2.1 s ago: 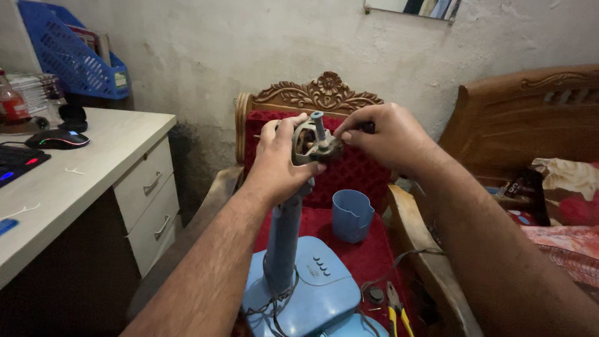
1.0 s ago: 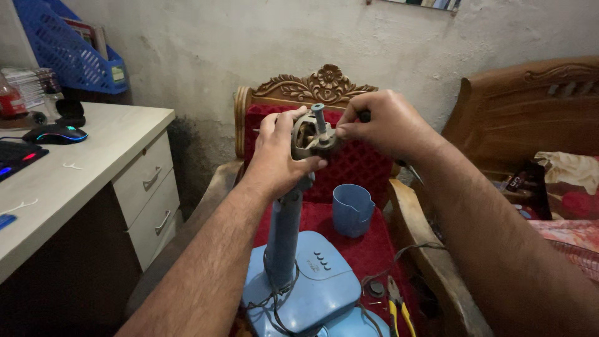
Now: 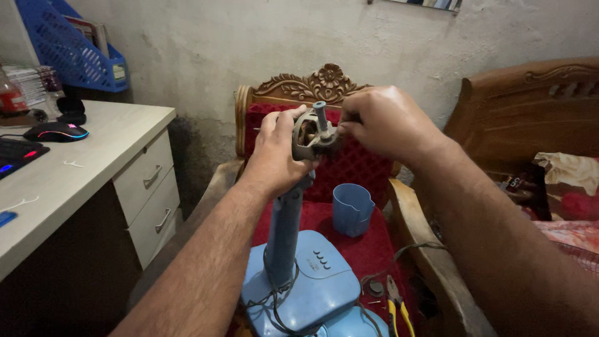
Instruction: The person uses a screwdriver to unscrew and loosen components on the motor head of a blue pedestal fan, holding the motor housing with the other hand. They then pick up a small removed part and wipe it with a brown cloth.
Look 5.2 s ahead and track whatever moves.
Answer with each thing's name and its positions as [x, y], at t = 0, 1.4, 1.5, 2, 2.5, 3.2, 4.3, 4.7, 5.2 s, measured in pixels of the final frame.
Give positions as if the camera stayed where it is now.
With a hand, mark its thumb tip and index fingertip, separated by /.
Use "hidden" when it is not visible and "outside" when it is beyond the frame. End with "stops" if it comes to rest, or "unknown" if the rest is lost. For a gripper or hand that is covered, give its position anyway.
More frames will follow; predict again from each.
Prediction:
black-handled screwdriver: hidden [376, 182] [383, 194] [404, 200] [407, 194] [404, 200] [401, 205] [409, 185] [411, 186]
left hand: [315, 166]/[301, 106] [321, 164]/[293, 106] [317, 163]/[294, 108] [309, 165]/[291, 104] stops
right hand: [342, 128]/[349, 120] [386, 150]/[382, 119] [398, 168]/[392, 136] [471, 197]/[464, 193] [472, 202]/[465, 202] [466, 209]/[461, 210] [441, 212]/[430, 229] [433, 198]/[429, 203] [487, 175]/[461, 182]

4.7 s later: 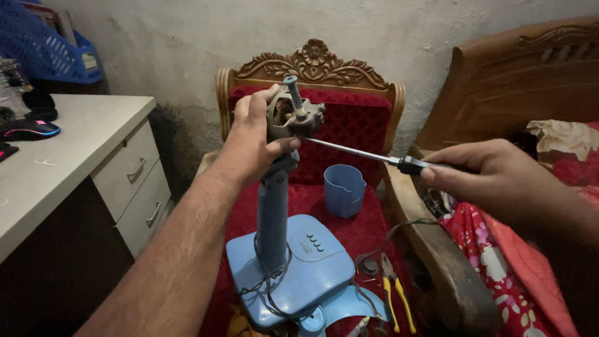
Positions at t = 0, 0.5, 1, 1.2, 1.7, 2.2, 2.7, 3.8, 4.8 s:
left hand: [295, 146]/[273, 85] [297, 148]/[272, 86] [294, 145]/[270, 84] [295, 146]/[272, 84] [295, 146]/[271, 83] [295, 147]/[270, 84] [295, 147]/[270, 85] [289, 125]/[279, 116] [293, 136]/[285, 122]
right hand: [423, 175]/[419, 180] [477, 148]/[450, 157] [437, 190]/[445, 163] [456, 166]/[448, 163] [464, 164]/[463, 156] [456, 179]/[477, 150] [459, 180]/[475, 153] [461, 151]/[453, 144] [466, 153]/[450, 155]

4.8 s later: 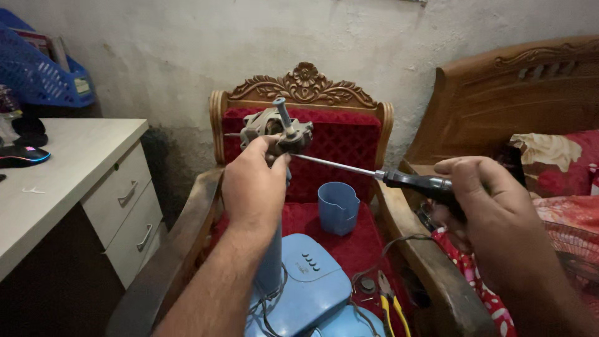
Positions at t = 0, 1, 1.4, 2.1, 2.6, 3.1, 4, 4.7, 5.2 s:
black-handled screwdriver: [385, 176] [384, 177] [383, 177] [381, 186] [382, 186] [378, 193] [385, 183] [379, 197] [390, 228]
small metal screw: hidden hidden hidden hidden hidden [295, 153] [293, 153] [292, 155] [291, 181]
left hand: [287, 157]/[279, 143] [285, 151]/[286, 151] stops
right hand: [455, 171]/[440, 173] [449, 182]/[448, 168] [451, 176]/[448, 163] [437, 184]/[442, 170] [439, 190]/[439, 179] [430, 196]/[431, 178] [439, 220]/[446, 191] [425, 242]/[439, 246] [443, 261]/[458, 259]

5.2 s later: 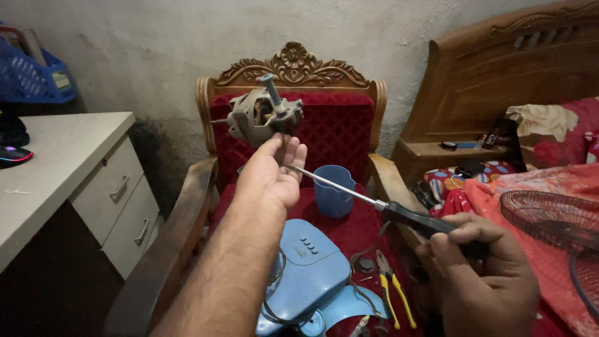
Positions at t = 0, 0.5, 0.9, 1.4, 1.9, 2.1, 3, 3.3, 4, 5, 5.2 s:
black-handled screwdriver: [386, 208] [400, 215] [419, 242] [435, 264] [437, 270] [426, 255] [412, 204] [413, 209] [389, 148] [371, 169] [370, 170]
small metal screw: [285, 167] hidden hidden hidden hidden [339, 281] hidden hidden hidden hidden hidden
left hand: [277, 135]/[280, 135] [284, 139]/[289, 138] [295, 220]/[299, 231] [341, 263]/[347, 265] [352, 266]/[354, 266] [336, 267]/[341, 266] [291, 148]/[233, 83] [305, 130]/[252, 82] [278, 149]/[246, 93] [275, 151]/[234, 95] [275, 152]/[235, 95]
right hand: [439, 238]/[454, 235] [455, 241]/[464, 239] [484, 248]/[490, 240] [495, 274]/[501, 268] [497, 277]/[503, 272] [485, 265]/[487, 261] [482, 215]/[479, 217] [485, 219]/[481, 219] [458, 164]/[473, 160] [435, 185]/[442, 185] [435, 187]/[442, 187]

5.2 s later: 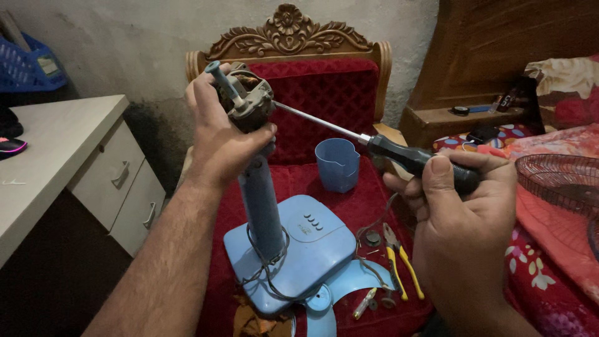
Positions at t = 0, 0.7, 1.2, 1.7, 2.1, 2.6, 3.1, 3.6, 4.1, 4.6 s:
black-handled screwdriver: [371, 141] [373, 142] [373, 142] [368, 141] [374, 143] [368, 149] [369, 148] [373, 139] [367, 130] [372, 128]
right hand: [442, 155]/[451, 156] [443, 158]/[453, 157] [442, 159]/[454, 159] [430, 167]/[459, 155] [438, 168]/[461, 159] [428, 174]/[455, 163] [428, 171]/[451, 162] [439, 144]/[428, 172] [414, 162]/[422, 123] [455, 149]/[468, 124]

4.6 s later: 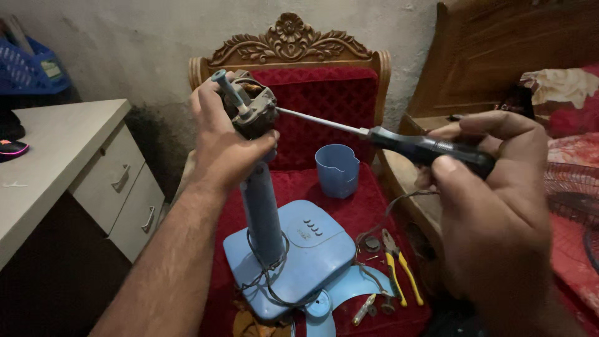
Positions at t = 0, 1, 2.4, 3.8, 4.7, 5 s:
black-handled screwdriver: [373, 135] [374, 136] [372, 138] [372, 136] [367, 128] [375, 120]
left hand: [271, 134]/[228, 76] [273, 132]/[226, 76] [273, 130]/[224, 74] [249, 120]/[284, 118] [232, 100]/[276, 99] [233, 101]/[276, 100]
right hand: [453, 156]/[466, 132] [440, 148]/[460, 125] [439, 144]/[446, 129] [411, 159]/[430, 126] [432, 126]/[444, 103] [426, 139]/[457, 100]

